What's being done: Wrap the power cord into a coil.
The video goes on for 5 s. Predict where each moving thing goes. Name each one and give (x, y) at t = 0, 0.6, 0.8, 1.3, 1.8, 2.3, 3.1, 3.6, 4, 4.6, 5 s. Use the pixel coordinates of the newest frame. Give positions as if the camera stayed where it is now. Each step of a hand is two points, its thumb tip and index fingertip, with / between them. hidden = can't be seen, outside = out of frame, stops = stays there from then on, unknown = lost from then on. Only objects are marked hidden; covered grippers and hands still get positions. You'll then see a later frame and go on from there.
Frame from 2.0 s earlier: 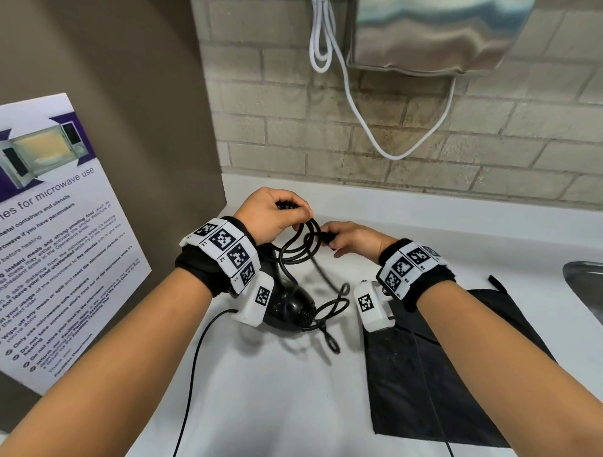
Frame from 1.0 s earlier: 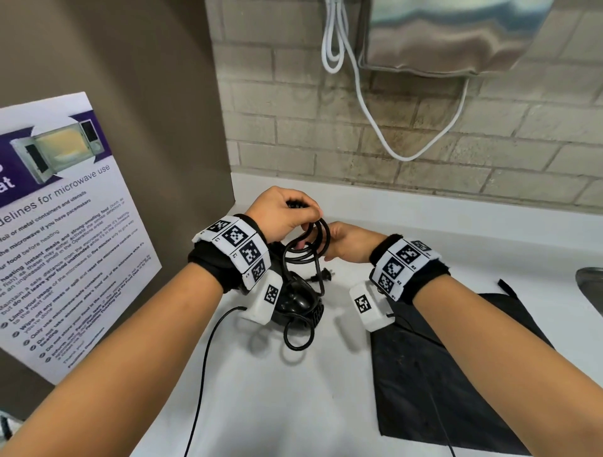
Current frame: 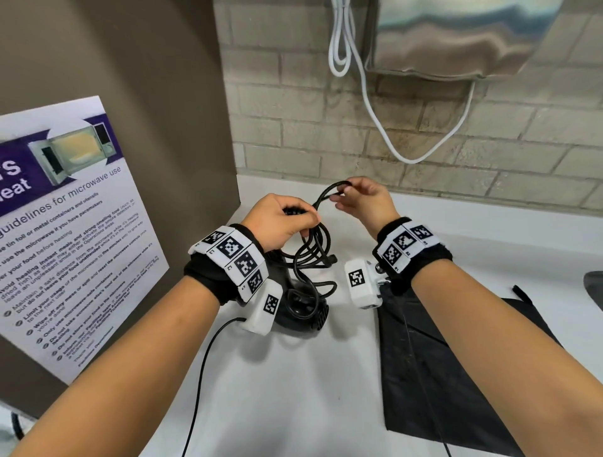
black power cord: (313, 247) (312, 247) (310, 246) (314, 247) (310, 249) (317, 245) (324, 247) stops
left hand: (317, 215)/(321, 218) (320, 211)/(322, 214) (316, 209)/(319, 211) (319, 218)/(324, 222) (312, 212)/(314, 216) (324, 212)/(326, 218) (332, 212)/(334, 217) (325, 221)/(327, 226) (328, 215)/(329, 217) (329, 222)/(331, 220) (331, 212)/(327, 217)
right hand: (345, 189)/(345, 185) (311, 245)/(299, 241) (306, 247)/(292, 236) (357, 199)/(349, 198) (354, 227)/(331, 211) (346, 212)/(335, 214) (330, 205)/(331, 212) (387, 206)/(381, 214) (317, 230)/(303, 232) (334, 225)/(322, 220) (336, 199)/(336, 204)

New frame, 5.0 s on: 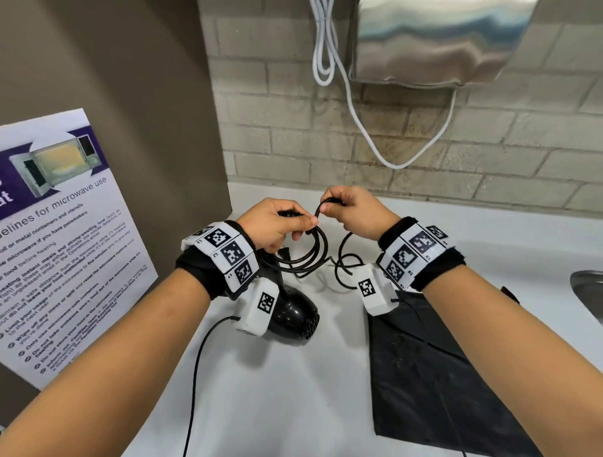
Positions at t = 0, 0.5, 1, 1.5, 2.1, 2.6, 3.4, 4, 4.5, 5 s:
black power cord: (313, 254) (318, 248) (322, 248) (312, 244) (305, 248) (304, 249) (305, 239) (309, 243) (307, 240) (311, 243)
left hand: (316, 218)/(312, 223) (321, 213)/(318, 212) (324, 216)/(325, 208) (308, 204)/(312, 204) (302, 195)/(307, 194) (305, 195)/(307, 196) (303, 202)/(296, 211) (310, 204)/(302, 213) (302, 202)/(307, 200) (312, 209)/(316, 211)
right hand: (320, 205)/(321, 210) (327, 193)/(329, 198) (328, 199)/(332, 205) (327, 210)/(330, 231) (302, 222)/(301, 220) (302, 212)/(297, 207) (336, 241)/(333, 241) (310, 278)/(314, 285) (337, 205)/(333, 223) (333, 198)/(327, 219)

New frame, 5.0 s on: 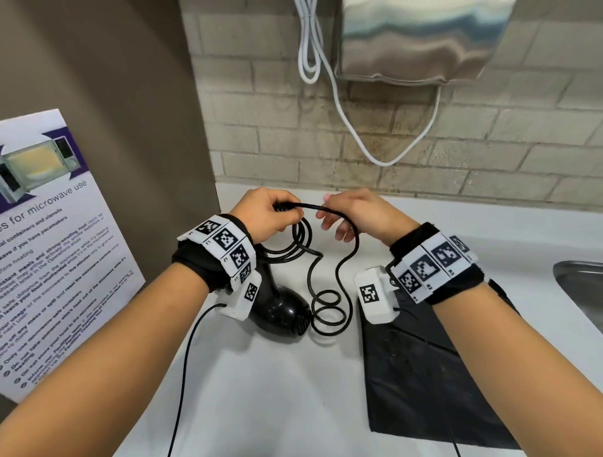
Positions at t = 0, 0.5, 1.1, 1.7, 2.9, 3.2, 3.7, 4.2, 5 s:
black power cord: (301, 242) (296, 234) (299, 235) (305, 251) (290, 249) (291, 248) (289, 252) stops
left hand: (302, 209)/(306, 210) (286, 196)/(292, 200) (294, 193)/(300, 197) (319, 215)/(321, 217) (285, 213)/(291, 220) (284, 213)/(288, 221) (284, 222)/(287, 231) (282, 219)/(287, 228) (292, 222)/(294, 232)
right hand: (322, 197)/(317, 218) (334, 200)/(330, 221) (315, 222)/(312, 236) (310, 224)/(320, 207) (323, 233)/(302, 227) (302, 221)/(291, 227) (395, 214)/(388, 208) (320, 223)/(297, 212) (288, 209)/(281, 214)

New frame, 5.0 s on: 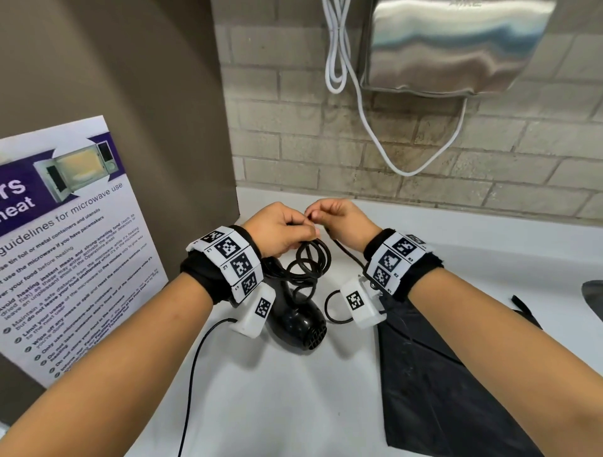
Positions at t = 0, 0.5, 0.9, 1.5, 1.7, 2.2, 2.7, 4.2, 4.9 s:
black power cord: (309, 262) (311, 256) (311, 261) (313, 262) (312, 260) (318, 262) (311, 256) (311, 258) (308, 248)
left hand: (316, 230)/(317, 240) (307, 229)/(314, 233) (302, 224)/(310, 227) (306, 221)/(312, 228) (305, 219)/(311, 226) (321, 229)/(321, 240) (309, 219)/(311, 224) (320, 235)/(314, 233) (313, 214)/(320, 213)
right hand: (311, 216)/(304, 221) (388, 200)/(379, 199) (368, 272)/(377, 279) (313, 255)/(308, 255) (314, 264)/(298, 260) (322, 238)/(318, 229) (344, 225)/(328, 213) (324, 230)/(316, 232) (321, 200)/(317, 206)

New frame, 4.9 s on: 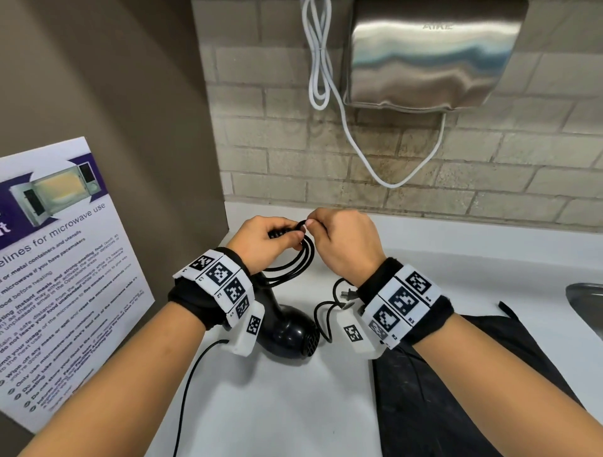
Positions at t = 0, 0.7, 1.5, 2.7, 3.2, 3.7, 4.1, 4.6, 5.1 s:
left hand: (301, 229)/(308, 227) (294, 211)/(302, 215) (300, 226)/(303, 225) (313, 219)/(319, 220) (299, 222)/(306, 226) (291, 227)/(298, 231) (290, 224)/(290, 240) (287, 237)/(292, 246) (289, 227)/(292, 242)
right hand: (308, 215)/(304, 221) (292, 250)/(293, 257) (350, 296)/(354, 288) (309, 244)/(323, 237) (335, 247)/(336, 251) (296, 270)/(276, 253) (292, 263)/(278, 264) (368, 201)/(356, 196) (295, 272)/(276, 260)

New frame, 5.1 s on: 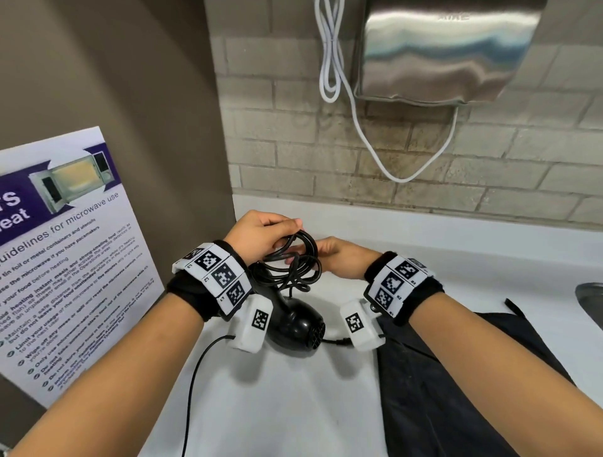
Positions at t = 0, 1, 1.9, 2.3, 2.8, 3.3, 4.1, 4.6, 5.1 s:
black power cord: (300, 264) (299, 257) (300, 259) (306, 258) (310, 261) (308, 250) (308, 241) (303, 243) (313, 242)
left hand: (298, 219)/(300, 234) (306, 232)/(311, 237) (297, 211)/(303, 225) (300, 219)/(304, 228) (307, 229)/(310, 233) (306, 221)/(312, 229) (301, 208)/(309, 208) (306, 202)/(313, 205) (315, 211)/(316, 208)
right hand: (303, 265)/(284, 252) (340, 230)/(331, 233) (300, 276)/(298, 284) (342, 237)/(327, 236) (321, 249)/(323, 258) (326, 191)/(326, 197) (333, 216)/(335, 224) (308, 243)/(316, 249) (334, 255)/(337, 265)

